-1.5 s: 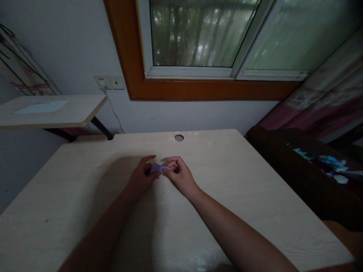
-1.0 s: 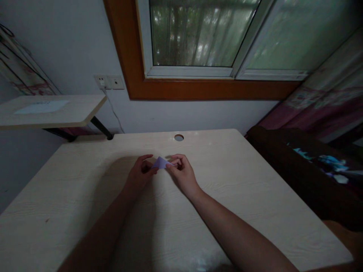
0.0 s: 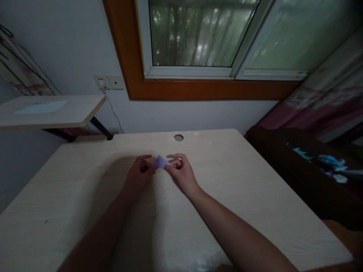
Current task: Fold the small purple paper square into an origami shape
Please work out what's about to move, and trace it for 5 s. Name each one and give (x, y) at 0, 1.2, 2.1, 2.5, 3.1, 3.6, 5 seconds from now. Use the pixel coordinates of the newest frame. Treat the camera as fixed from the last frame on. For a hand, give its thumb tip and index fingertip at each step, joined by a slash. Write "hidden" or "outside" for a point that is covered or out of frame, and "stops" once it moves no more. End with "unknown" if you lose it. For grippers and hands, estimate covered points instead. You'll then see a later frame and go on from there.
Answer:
purple origami paper: (161, 162) (163, 159) (163, 161) (160, 165) (162, 166) (161, 174) (161, 168)
left hand: (156, 167)/(151, 157) (153, 165)/(149, 156) (151, 165)/(150, 160) (158, 171)/(159, 163) (156, 168)/(158, 167) (158, 171)/(157, 172) (154, 167)/(154, 170)
right hand: (167, 166)/(173, 158) (175, 160)/(180, 156) (175, 161)/(178, 157) (171, 163)/(172, 162) (169, 164)/(169, 163) (164, 170)/(162, 170) (170, 164)/(169, 166)

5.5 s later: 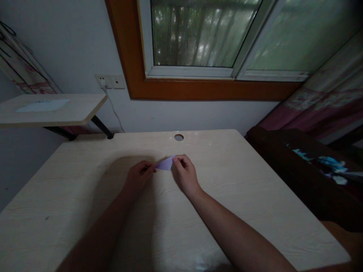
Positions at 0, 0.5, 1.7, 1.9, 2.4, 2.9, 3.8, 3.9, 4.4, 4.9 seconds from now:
purple origami paper: (166, 164) (165, 164) (161, 163) (164, 162) (167, 165) (164, 170) (161, 167) stops
left hand: (154, 166)/(155, 170) (155, 167)/(154, 169) (153, 166)/(152, 168) (155, 168)/(155, 169) (154, 166)/(155, 163) (154, 165)/(156, 158) (156, 170)/(155, 164) (156, 169)/(155, 164) (154, 167)/(154, 164) (156, 169)/(156, 167)
right hand: (175, 160)/(173, 161) (174, 160)/(172, 162) (165, 167)/(168, 159) (169, 164)/(172, 157) (171, 164)/(173, 159) (167, 168)/(170, 162) (169, 165)/(169, 162) (171, 164)/(170, 161) (163, 169)/(163, 162) (163, 169)/(163, 167)

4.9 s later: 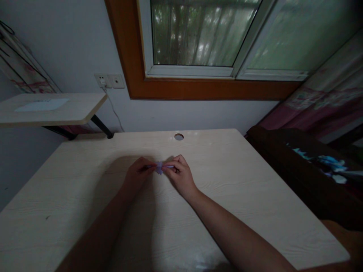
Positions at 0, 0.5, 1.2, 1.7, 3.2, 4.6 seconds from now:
right hand: (163, 168)/(163, 166) (162, 170)/(161, 166) (166, 166)/(165, 165) (167, 165)/(165, 164) (167, 166)/(165, 164) (169, 162)/(167, 162)

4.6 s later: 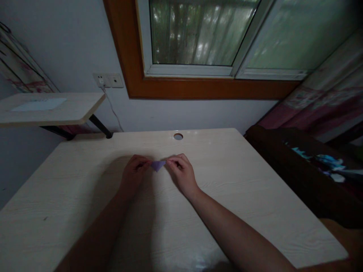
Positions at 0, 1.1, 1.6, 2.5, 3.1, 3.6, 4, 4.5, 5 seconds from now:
left hand: (150, 163)/(150, 164) (148, 162)/(148, 163) (141, 158)/(145, 158) (157, 172)/(153, 158) (153, 165)/(149, 155) (156, 169)/(155, 160) (156, 168)/(154, 160) (157, 170)/(156, 163) (157, 169)/(155, 164)
right hand: (168, 162)/(166, 162) (176, 159)/(173, 160) (176, 159)/(172, 161) (170, 162)/(167, 162) (164, 168)/(167, 155) (166, 166)/(168, 156) (165, 167)/(167, 156) (160, 171)/(158, 161) (160, 171)/(159, 164)

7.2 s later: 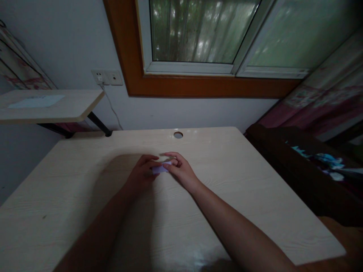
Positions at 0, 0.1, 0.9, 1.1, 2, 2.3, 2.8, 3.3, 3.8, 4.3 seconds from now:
left hand: (158, 173)/(161, 166) (157, 172)/(161, 167) (158, 169)/(156, 163) (157, 168)/(155, 163) (157, 170)/(157, 165) (158, 171)/(157, 165) (155, 168)/(156, 163) (154, 166)/(154, 161) (153, 166)/(156, 164) (157, 170)/(159, 166)
right hand: (165, 165)/(164, 155) (164, 166)/(164, 156) (162, 167)/(162, 165) (162, 168)/(163, 161) stops

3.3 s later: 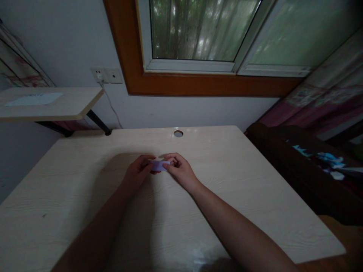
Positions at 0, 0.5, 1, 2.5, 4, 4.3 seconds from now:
left hand: (154, 164)/(155, 159) (153, 165)/(156, 162) (157, 169)/(159, 165) stops

